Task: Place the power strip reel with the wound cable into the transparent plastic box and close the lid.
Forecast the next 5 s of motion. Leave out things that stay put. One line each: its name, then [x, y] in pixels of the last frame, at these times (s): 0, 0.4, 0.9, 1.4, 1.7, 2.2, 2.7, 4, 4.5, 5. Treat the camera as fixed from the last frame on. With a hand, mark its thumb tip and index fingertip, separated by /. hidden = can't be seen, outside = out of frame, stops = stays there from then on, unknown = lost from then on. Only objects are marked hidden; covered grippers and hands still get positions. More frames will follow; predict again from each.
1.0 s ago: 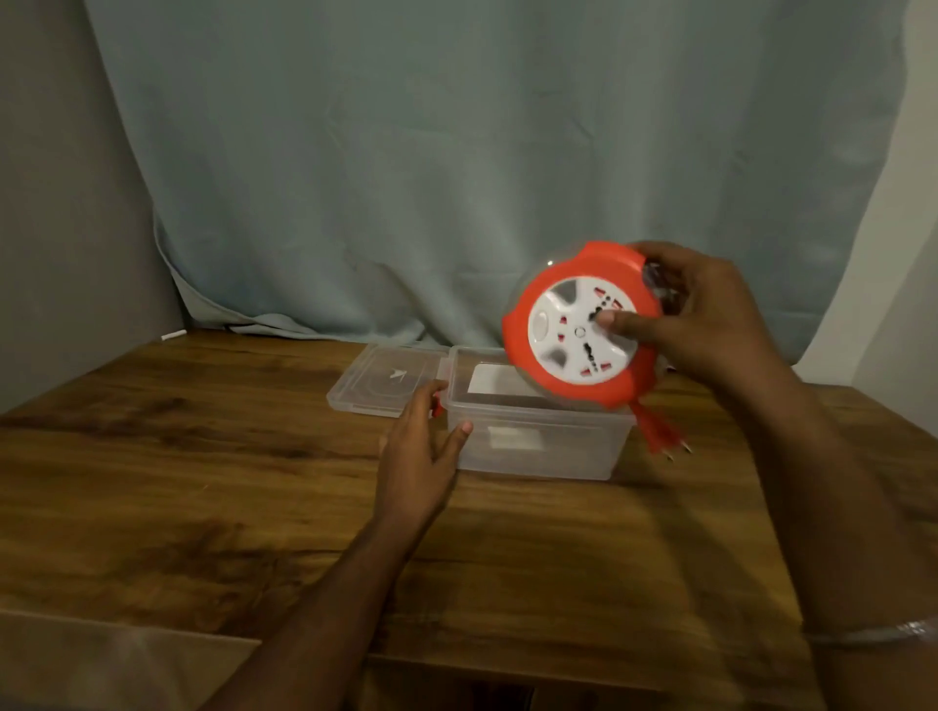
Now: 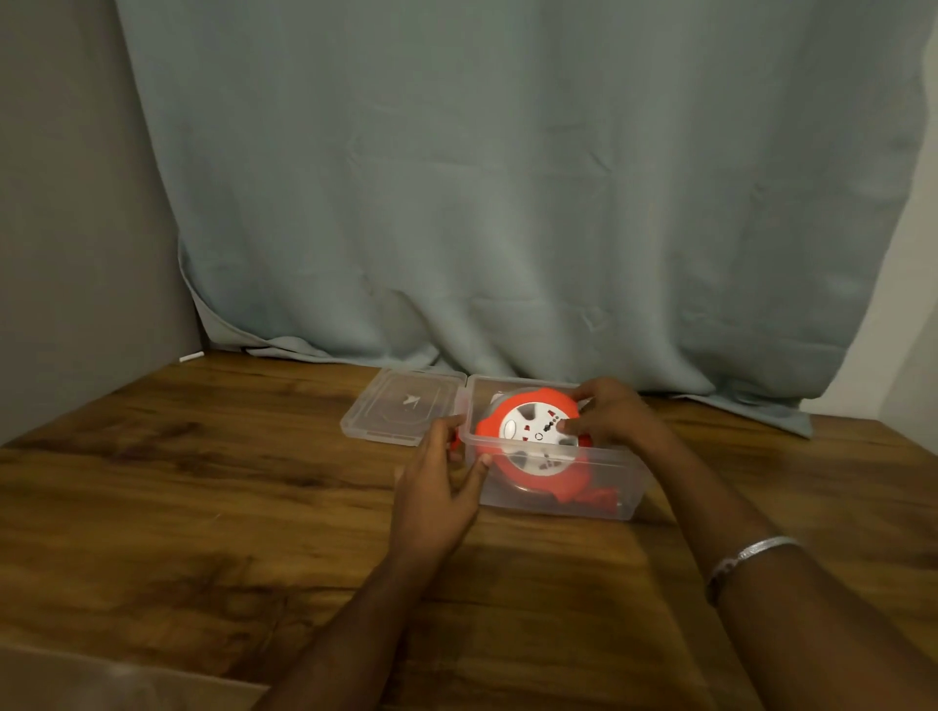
transparent plastic lid: [405, 406] [405, 406] [407, 406] [423, 307] [535, 365] [563, 403] [558, 411] stops
left hand: [489, 452]/[465, 418] [491, 445]/[472, 421] [420, 449]/[424, 432] [371, 260]/[373, 268] [427, 322]/[446, 329] [476, 384]/[474, 385] [492, 382]/[481, 365] [479, 406]/[467, 399] [488, 401]/[487, 420] [484, 391]/[479, 405]
right hand: [563, 431]/[573, 407] [656, 412]/[641, 418] [667, 424]/[641, 426] [678, 414]/[706, 411] [672, 360]/[647, 384] [664, 406]/[659, 424] [641, 399]/[639, 400] [632, 412]/[654, 431] [628, 416]/[651, 422] [636, 413]/[643, 420]

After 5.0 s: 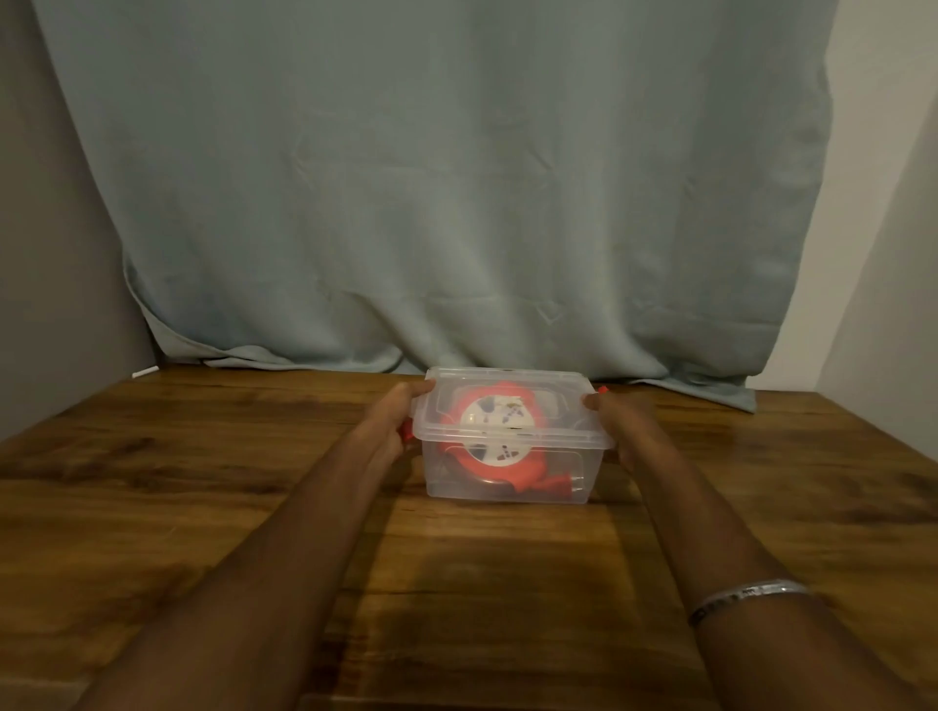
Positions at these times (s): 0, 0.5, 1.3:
left hand: [440, 388]/[438, 402] [426, 389]/[425, 395] [434, 474]/[443, 430]
right hand: [586, 400]/[595, 406] [596, 397]/[605, 408] [590, 468]/[584, 425]

